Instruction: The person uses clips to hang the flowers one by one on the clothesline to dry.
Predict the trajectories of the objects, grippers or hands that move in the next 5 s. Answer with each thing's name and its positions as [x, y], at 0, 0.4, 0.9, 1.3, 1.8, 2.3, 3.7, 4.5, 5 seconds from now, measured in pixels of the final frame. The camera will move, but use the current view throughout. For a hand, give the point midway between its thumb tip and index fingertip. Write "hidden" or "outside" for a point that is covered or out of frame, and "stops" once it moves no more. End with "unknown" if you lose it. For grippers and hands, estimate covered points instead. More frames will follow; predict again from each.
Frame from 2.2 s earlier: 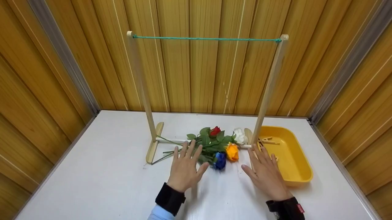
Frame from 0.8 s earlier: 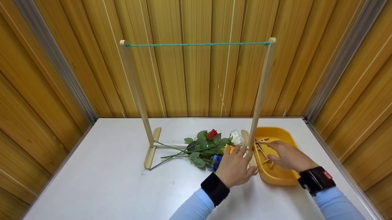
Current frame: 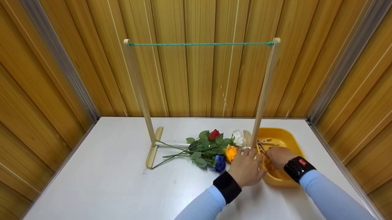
beige hooked clip: hidden hidden [266, 154] [265, 149] [250, 145] [239, 151] [227, 157] stops
left hand: [267, 164] [263, 162] [251, 159] [243, 157] [232, 154] [226, 154] [232, 159] stops
right hand: [275, 164] [270, 163] [276, 162] [274, 156] [259, 152] [244, 159] [231, 167] [229, 164] [230, 163]

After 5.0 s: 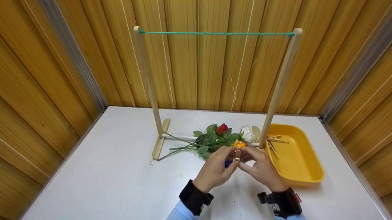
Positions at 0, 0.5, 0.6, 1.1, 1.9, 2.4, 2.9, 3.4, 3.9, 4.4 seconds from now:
blue rose: [228, 163] [228, 163] [228, 163] [228, 163] [228, 163] [226, 157] [227, 155] [234, 158] [225, 174] [225, 174]
beige hooked clip: [238, 154] [242, 152] [243, 152] [245, 151] stops
left hand: [242, 157] [231, 155] [228, 153] [212, 147] [205, 146] [213, 155] [216, 154] [219, 156] [212, 167] [214, 168]
right hand: [238, 159] [242, 158] [243, 157] [247, 156] stops

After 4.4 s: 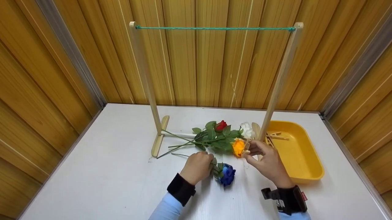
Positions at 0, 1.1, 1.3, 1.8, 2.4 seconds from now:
blue rose: [223, 173] [224, 173] [224, 174] [225, 178] [232, 166]
beige hooked clip: [247, 147] [246, 147] [247, 147] [250, 145] [258, 139]
left hand: [213, 165] [200, 163] [202, 157] [217, 147] [235, 138]
right hand: [247, 153] [247, 153] [248, 152] [251, 150] [259, 144]

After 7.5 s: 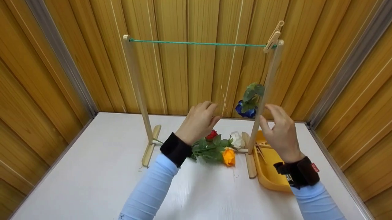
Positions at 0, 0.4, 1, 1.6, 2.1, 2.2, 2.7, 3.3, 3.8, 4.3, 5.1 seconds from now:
beige hooked clip: hidden hidden hidden hidden [260, 152] [260, 152] [260, 152] [260, 152] [260, 152] [261, 153] [244, 150]
left hand: [222, 114] [211, 130] [201, 152] [204, 159] [217, 163] [220, 164] [236, 168] [248, 165] [250, 168] [251, 167] [237, 160]
right hand: [266, 113] [253, 133] [243, 154] [251, 156] [265, 152] [267, 151] [272, 150] [266, 159] [263, 164] [266, 159] [255, 151]

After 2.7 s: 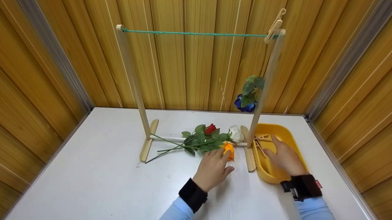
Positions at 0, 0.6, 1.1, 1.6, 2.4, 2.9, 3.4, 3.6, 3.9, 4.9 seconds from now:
beige hooked clip: [260, 147] [260, 147] [259, 146] [260, 146] [244, 145] [230, 162] [229, 163] [230, 162] [230, 160] [230, 158]
left hand: [236, 162] [248, 159] [249, 161] [250, 161] [237, 154] [229, 161] [233, 168] stops
right hand: [271, 144] [265, 153] [263, 157] [266, 153] [255, 145] [238, 160] [236, 159] [237, 156] [234, 159] [233, 160]

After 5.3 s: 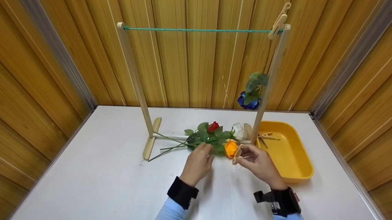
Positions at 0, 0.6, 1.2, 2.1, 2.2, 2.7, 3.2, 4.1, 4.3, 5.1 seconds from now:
orange rose: [229, 147] [229, 147] [229, 147] [236, 146] [238, 143] [230, 159] [228, 156] [240, 148] [246, 163] [246, 171]
red rose: [213, 128] [213, 128] [213, 128] [213, 128] [213, 127] [206, 123] stops
left hand: [217, 156] [191, 146] [187, 144] [192, 143] [193, 142] [194, 145] [195, 144] [200, 149] [201, 159] [199, 172]

